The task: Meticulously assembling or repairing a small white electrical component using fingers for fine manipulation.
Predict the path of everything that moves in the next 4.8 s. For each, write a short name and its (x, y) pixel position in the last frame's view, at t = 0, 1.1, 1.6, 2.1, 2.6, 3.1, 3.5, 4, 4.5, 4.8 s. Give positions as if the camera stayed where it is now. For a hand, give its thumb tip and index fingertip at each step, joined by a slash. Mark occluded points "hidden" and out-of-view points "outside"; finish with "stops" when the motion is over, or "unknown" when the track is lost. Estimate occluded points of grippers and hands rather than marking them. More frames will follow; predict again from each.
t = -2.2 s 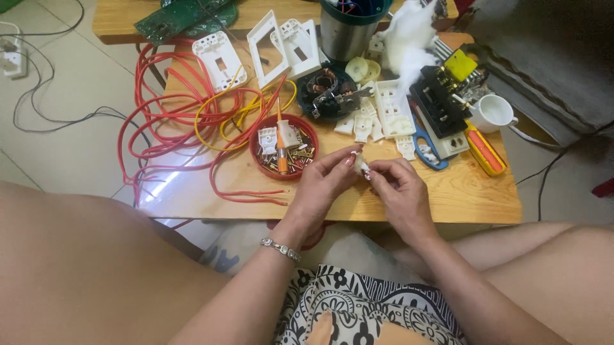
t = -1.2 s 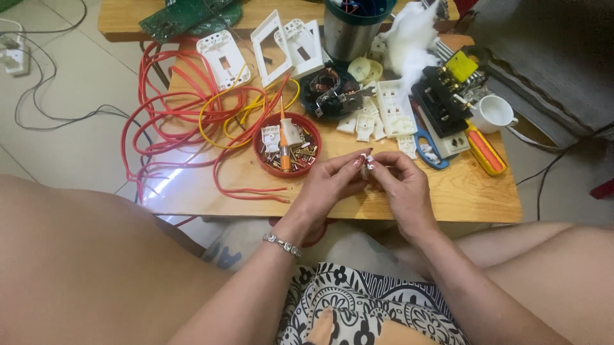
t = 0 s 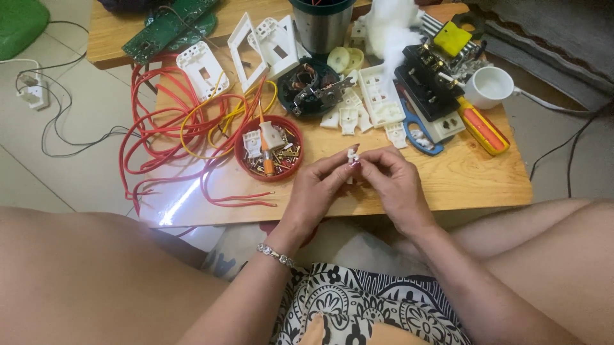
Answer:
white plastic switch module: (352, 159) (355, 160) (354, 159) (353, 160) (356, 167) (347, 168) stops
left hand: (358, 168)/(356, 149) (360, 171)/(353, 155) (362, 169)/(355, 154) (361, 172)/(353, 153) (357, 171)/(357, 153) (359, 183)/(345, 143) (354, 183)/(345, 145) (342, 189)/(341, 153) stops
right hand: (353, 164)/(351, 163) (361, 163)/(356, 157) (361, 162)/(356, 158) (356, 165)/(353, 163) (356, 167)/(353, 166) (357, 166)/(354, 163) (353, 168)/(350, 165) (366, 169)/(358, 164) stops

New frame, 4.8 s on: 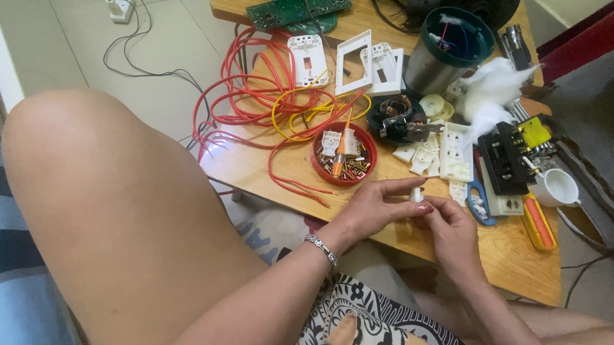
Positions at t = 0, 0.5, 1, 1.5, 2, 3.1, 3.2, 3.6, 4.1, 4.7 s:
left hand: (425, 213)/(426, 182) (431, 216)/(424, 181) (430, 219)/(421, 185) (430, 212)/(420, 179) (425, 213)/(421, 180) (431, 212)/(422, 177) (429, 214)/(420, 177) (431, 208)/(421, 178) (407, 198)/(406, 165) (411, 205)/(409, 175)
right hand: (426, 209)/(419, 202) (424, 204)/(417, 201) (423, 204)/(418, 200) (421, 204)/(417, 201) (427, 211)/(417, 204) (422, 205)/(416, 203) (420, 207)/(415, 204) (424, 206)/(418, 203) (438, 200)/(441, 190) (431, 197)/(428, 187)

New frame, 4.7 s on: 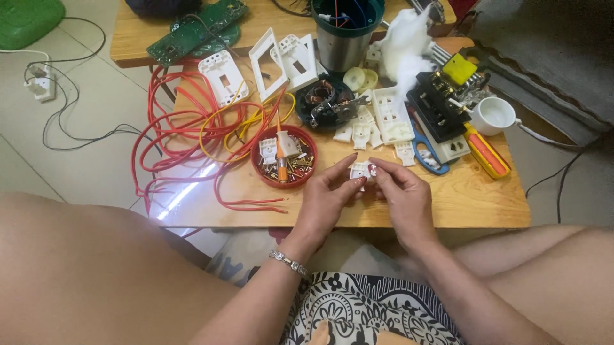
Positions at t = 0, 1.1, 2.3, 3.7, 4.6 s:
white plastic switch module: (361, 172) (354, 158) (356, 160) (354, 158) (298, 155)
small cotton wad: (370, 168) (359, 156) (362, 161) hidden hidden
left hand: (360, 185)/(352, 156) (352, 166)/(353, 150) (357, 164)/(357, 152) (357, 170)/(349, 152) (307, 168)/(292, 135)
right hand: (374, 171)/(371, 161) (361, 161)/(359, 157) (365, 165)/(361, 160) (356, 163)/(353, 162) (366, 147)/(375, 147)

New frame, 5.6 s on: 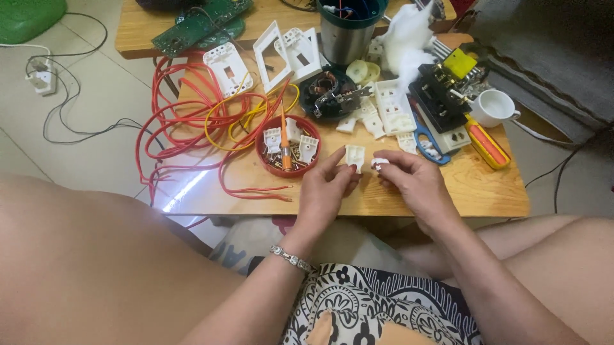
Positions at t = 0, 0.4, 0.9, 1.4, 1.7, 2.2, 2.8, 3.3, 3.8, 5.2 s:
small cotton wad: (379, 162) (366, 153) (364, 155) (365, 157) (365, 159) (366, 159) (366, 159) (365, 164) (364, 169) hidden
left hand: (352, 169)/(344, 151) (358, 176)/(347, 156) (362, 176)/(352, 155) (359, 176)/(349, 154) (361, 179)/(354, 156) (360, 179)/(353, 154) (359, 181)/(354, 156) (358, 178)/(352, 157) (357, 178)/(356, 157) (352, 173)/(348, 154)
right hand: (378, 169)/(376, 156) (369, 160)/(370, 154) (368, 161)/(371, 158) (368, 161)/(366, 157) (370, 164)/(369, 160) (370, 160)/(366, 157) (371, 166)/(368, 163) (368, 168)/(367, 165) (365, 170)/(364, 171) (359, 157)/(359, 152)

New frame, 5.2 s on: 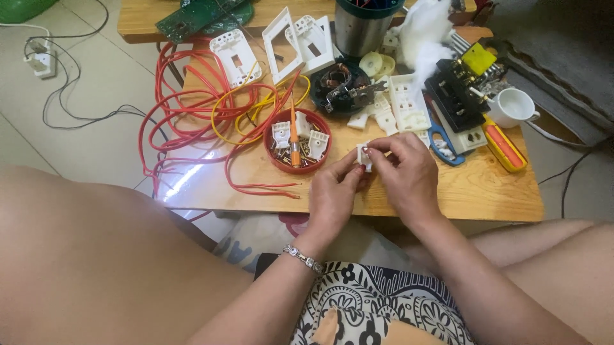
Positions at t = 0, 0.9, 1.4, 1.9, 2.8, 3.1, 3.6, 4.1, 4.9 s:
white plastic switch module: (365, 156) (365, 154) (359, 157) (359, 154) (361, 163) (364, 168) (363, 171) (371, 170) (365, 159)
left hand: (362, 170)/(357, 149) (364, 175)/(360, 150) (355, 156)/(351, 144) (359, 156)/(356, 146) (349, 160)/(353, 145) (358, 168)/(364, 148) (356, 176)/(363, 156) (389, 198)/(368, 153) (375, 169)/(368, 153)
right hand: (370, 153)/(370, 148) (370, 168)/(369, 163) (365, 172)/(366, 168) (364, 171)/(364, 168) (377, 162)/(377, 160) (377, 166)/(373, 158) stops

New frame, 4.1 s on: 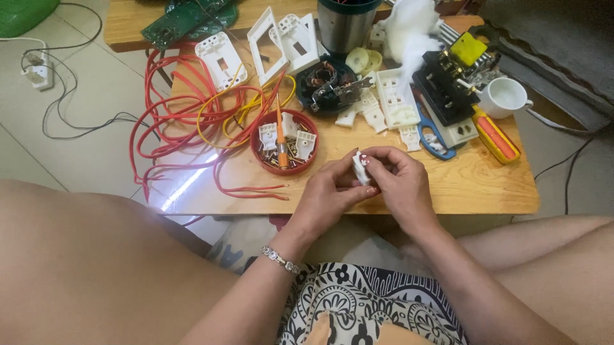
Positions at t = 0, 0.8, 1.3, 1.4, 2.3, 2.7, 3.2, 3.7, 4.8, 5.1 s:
white plastic switch module: (361, 169) (354, 158) (353, 160) (353, 159) (351, 160) (353, 160) stops
left hand: (380, 196)/(358, 151) (363, 167)/(357, 152) (372, 174)/(359, 150) (371, 172)/(358, 150) (369, 171)/(357, 150) (371, 175)/(356, 149) (364, 172)/(352, 146) (366, 172)/(350, 145) (368, 181)/(356, 143) (365, 176)/(352, 142)
right hand: (365, 163)/(359, 157) (365, 163)/(359, 157) (367, 160)/(362, 153) (369, 159)/(361, 144) (360, 158)/(357, 152) (364, 157)/(361, 153) (366, 161)/(363, 158) (367, 164)/(364, 156) stops

